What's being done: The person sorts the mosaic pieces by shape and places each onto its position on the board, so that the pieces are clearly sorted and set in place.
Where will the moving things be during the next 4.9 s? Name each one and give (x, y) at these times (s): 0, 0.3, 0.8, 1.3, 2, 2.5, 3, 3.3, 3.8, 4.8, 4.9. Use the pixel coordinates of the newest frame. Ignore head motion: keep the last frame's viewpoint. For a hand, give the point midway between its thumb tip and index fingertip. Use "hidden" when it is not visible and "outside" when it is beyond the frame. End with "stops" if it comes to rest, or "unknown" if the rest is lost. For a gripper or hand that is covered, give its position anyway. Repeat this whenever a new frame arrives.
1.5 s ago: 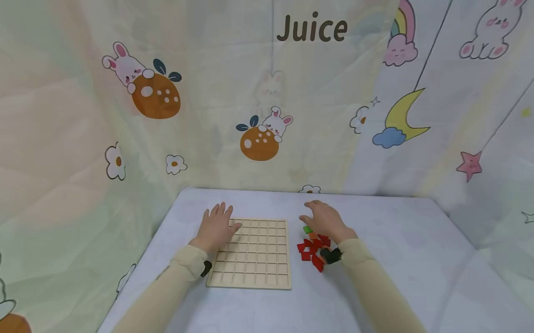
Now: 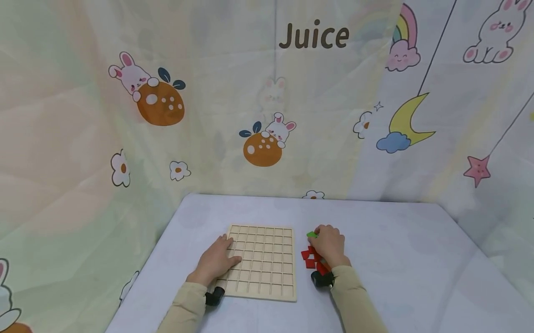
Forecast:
green square tile: (311, 235) (313, 235) (302, 232) (289, 241) (287, 248) stops
left hand: (237, 251) (236, 252) (229, 250) (225, 251) (226, 250) (226, 250) (226, 250) (224, 253) (223, 256) stops
right hand: (315, 238) (317, 238) (304, 235) (291, 243) (289, 251) (289, 252) (291, 248) (304, 239) (321, 237) (324, 243) (324, 242)

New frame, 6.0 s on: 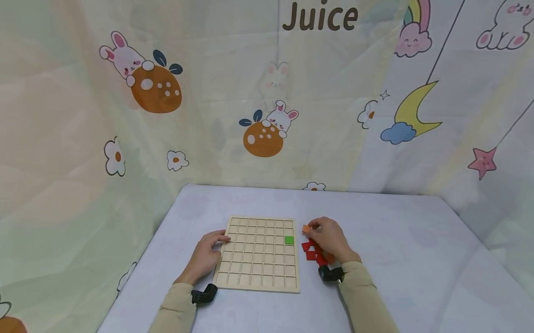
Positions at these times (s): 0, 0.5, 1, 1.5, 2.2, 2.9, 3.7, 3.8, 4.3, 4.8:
orange square tile: (307, 228) (295, 233) (284, 236) (280, 239) stops
right hand: (310, 231) (297, 235) (285, 239) (282, 241) (282, 241) (284, 238) (324, 228) (328, 229) (337, 235) (336, 240)

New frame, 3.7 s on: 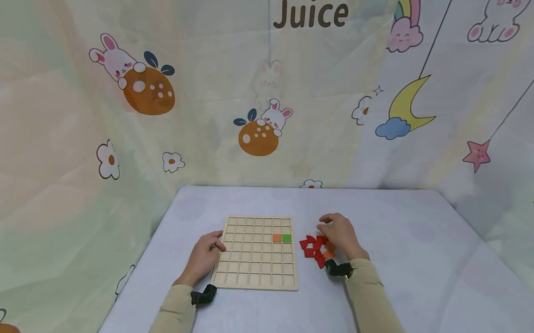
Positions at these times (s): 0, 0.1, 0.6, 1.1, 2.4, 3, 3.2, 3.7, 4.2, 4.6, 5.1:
red square tile: (326, 232) (326, 232) (326, 232) (326, 231) (321, 227) (306, 225) (300, 226) (287, 228) (275, 229) (269, 232) (267, 236)
right hand: (322, 225) (325, 226) (334, 232) (333, 236) (325, 230) (309, 226) (304, 228) (290, 231) (278, 232) (271, 234) (268, 237)

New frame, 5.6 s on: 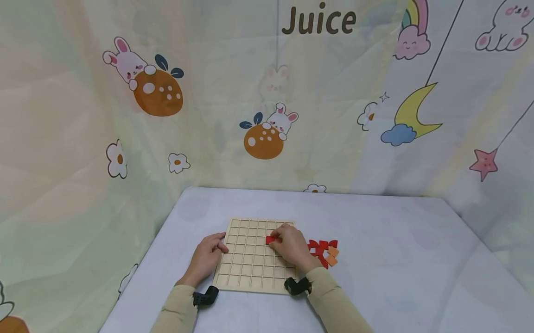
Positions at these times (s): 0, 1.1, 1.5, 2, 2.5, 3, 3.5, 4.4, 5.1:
right hand: (271, 242) (272, 241) (272, 242) (277, 238) (297, 232) (313, 237) (328, 238) (328, 244) (325, 242)

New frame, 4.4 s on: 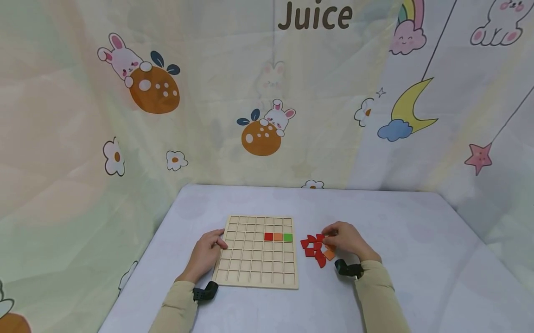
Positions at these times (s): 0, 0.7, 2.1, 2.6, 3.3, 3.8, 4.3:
red square tile: (321, 239) (319, 234) (293, 231) (278, 227) (263, 233) (259, 234) (258, 235)
right hand: (326, 239) (323, 237) (294, 233) (279, 231) (263, 235) stops

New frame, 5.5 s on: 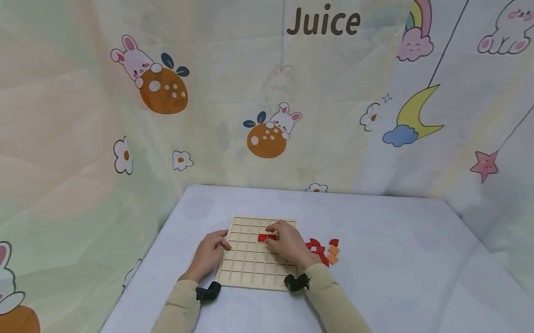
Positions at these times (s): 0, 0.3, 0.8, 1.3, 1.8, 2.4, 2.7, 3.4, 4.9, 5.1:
red square tile: (314, 256) (314, 256) (314, 256) (314, 256) (314, 256) (313, 255) (313, 255) (311, 249) (286, 237) (282, 235)
right hand: (267, 237) (272, 240) (290, 237) (309, 238) (316, 248) (316, 257) (316, 258) (312, 253) (288, 240) (284, 237)

